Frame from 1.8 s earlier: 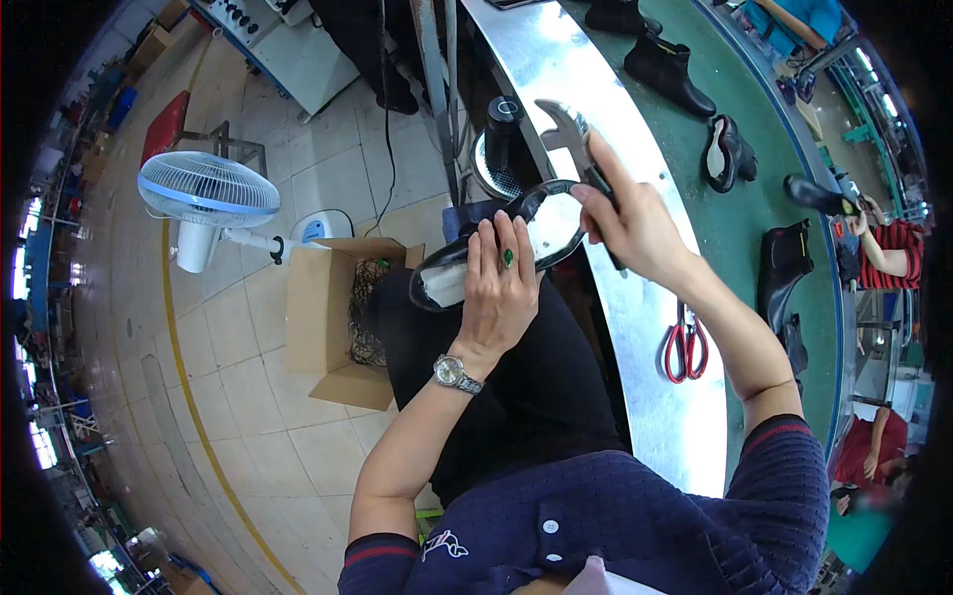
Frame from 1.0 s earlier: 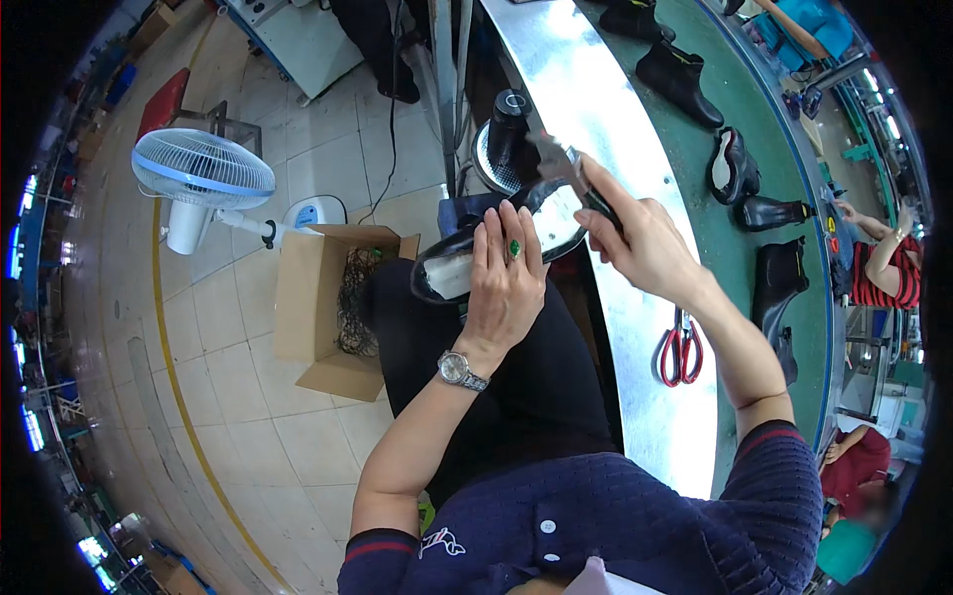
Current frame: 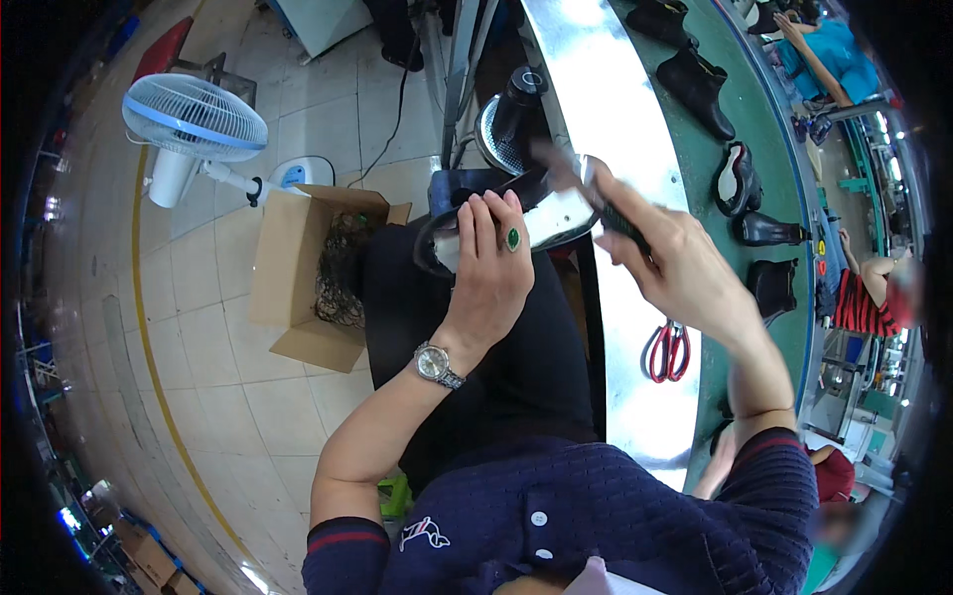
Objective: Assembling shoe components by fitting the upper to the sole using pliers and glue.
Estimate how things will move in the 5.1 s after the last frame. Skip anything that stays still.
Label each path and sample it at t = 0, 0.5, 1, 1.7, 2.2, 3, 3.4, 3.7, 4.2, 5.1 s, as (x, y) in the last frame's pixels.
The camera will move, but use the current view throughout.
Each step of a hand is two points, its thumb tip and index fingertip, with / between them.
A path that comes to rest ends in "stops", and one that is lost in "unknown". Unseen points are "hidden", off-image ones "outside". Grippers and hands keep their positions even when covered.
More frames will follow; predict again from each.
black ankle boot with white insole: (509, 220) (510, 215) (509, 212) (499, 204) (490, 247) (444, 308) (447, 307) stops
green-handled lasting pliers: (587, 190) (570, 196) (535, 213) (513, 215) (571, 177) (444, 316) (436, 316) (472, 326) (483, 320) (430, 270)
left hand: (503, 242)/(505, 196) (507, 245)/(511, 206) (511, 238)/(511, 213) (463, 265)/(458, 211) (460, 290)/(440, 194) (427, 342)/(420, 322) (430, 340)/(412, 304) (423, 337)/(422, 291) (433, 287)/(430, 249) (443, 305)/(434, 256)
right hand: (602, 244)/(588, 175) (585, 223)/(581, 156) (557, 245)/(544, 176) (530, 251)/(510, 179) (585, 222)/(582, 166) (488, 336)/(441, 295) (488, 339)/(445, 298) (508, 349)/(450, 308) (527, 342)/(474, 300) (475, 287)/(407, 252)

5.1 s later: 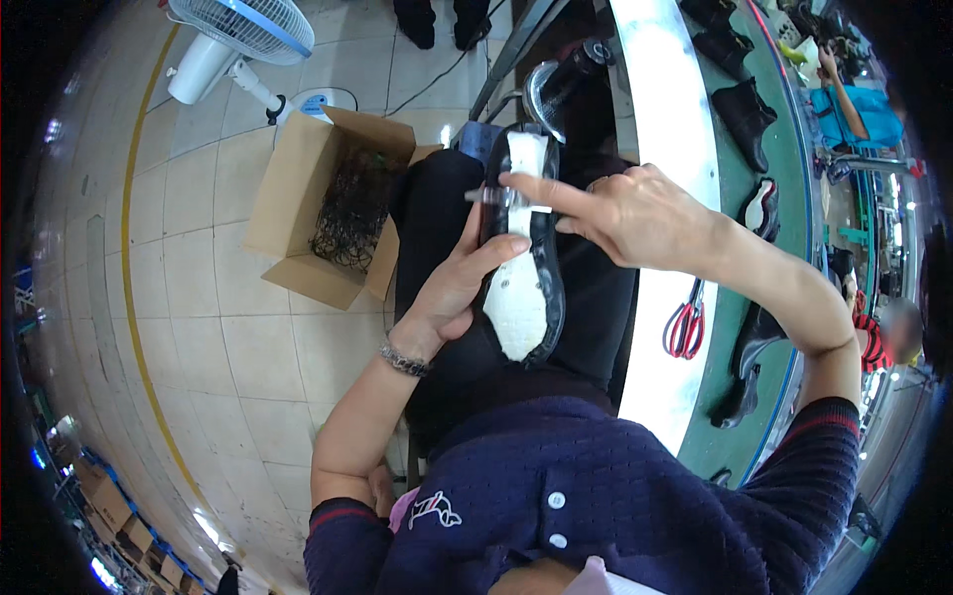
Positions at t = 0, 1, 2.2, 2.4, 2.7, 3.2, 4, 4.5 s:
black ankle boot with white insole: (520, 245) (523, 244) (528, 259) (529, 264) (529, 259) (533, 251) (534, 245) (548, 244)
green-handled lasting pliers: (524, 201) (569, 293) (527, 284) (511, 302) (504, 315) (576, 308) (525, 350) (540, 146)
left hand: (523, 242)/(500, 194) (476, 268)/(498, 227) (528, 295)/(504, 231) (523, 294)/(537, 271) (518, 320)/(517, 252) (485, 289)/(513, 256) (547, 351)/(548, 319) (521, 234)/(510, 204)
right hand: (564, 229)/(507, 175) (619, 297)/(516, 304) (583, 281)/(497, 248) (584, 292)/(496, 268) (576, 299)/(498, 273) (611, 305)/(531, 326) (571, 351)/(500, 353) (574, 193)/(537, 135)

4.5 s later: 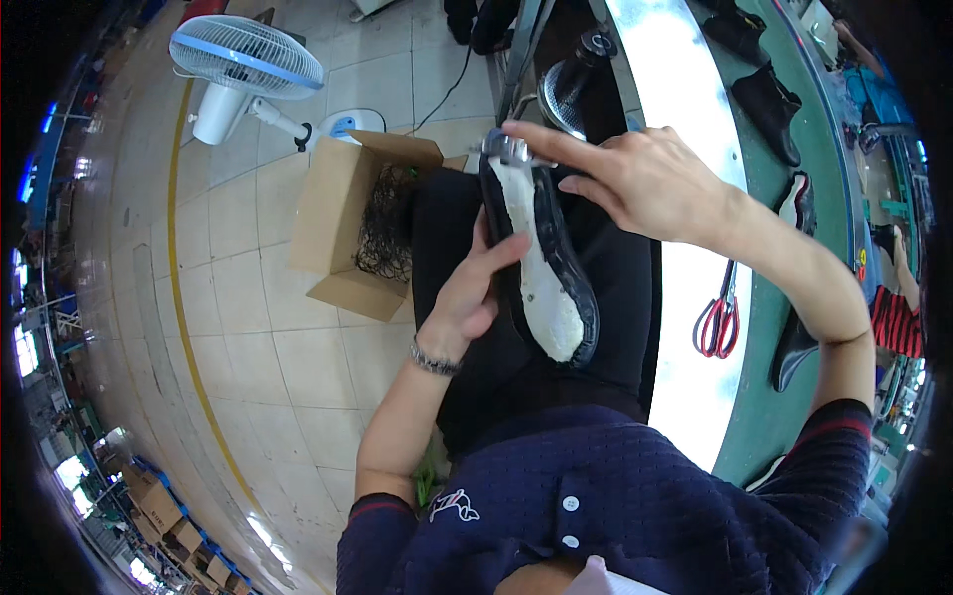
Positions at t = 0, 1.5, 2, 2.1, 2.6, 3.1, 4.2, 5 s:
black ankle boot with white insole: (538, 253) (557, 272) (593, 261) (632, 243) (806, 405) (769, 431) stops
green-handled lasting pliers: (530, 155) (645, 288) (697, 282) (697, 282) (697, 282) (697, 282) hidden (694, 247)
black ankle boot with white insole: (768, 109) (768, 109) (768, 109) (768, 109) (768, 109) (768, 109) (540, 224) (517, 258)
left hand: (527, 243)/(523, 213) (563, 224)/(556, 223) (516, 128)/(626, 169) (568, 118)/(631, 144) (589, 163)/(613, 173) (642, 191)/(647, 199) (594, 318)/(568, 169) (538, 194)/(517, 182)
right hand: (572, 197)/(527, 144) (640, 288)/(644, 301) (644, 380)/(653, 294) (674, 362)/(676, 299) (796, 413)/(786, 416) (795, 167)/(806, 161) (703, 132)/(679, 112) (682, 268)/(676, 235)

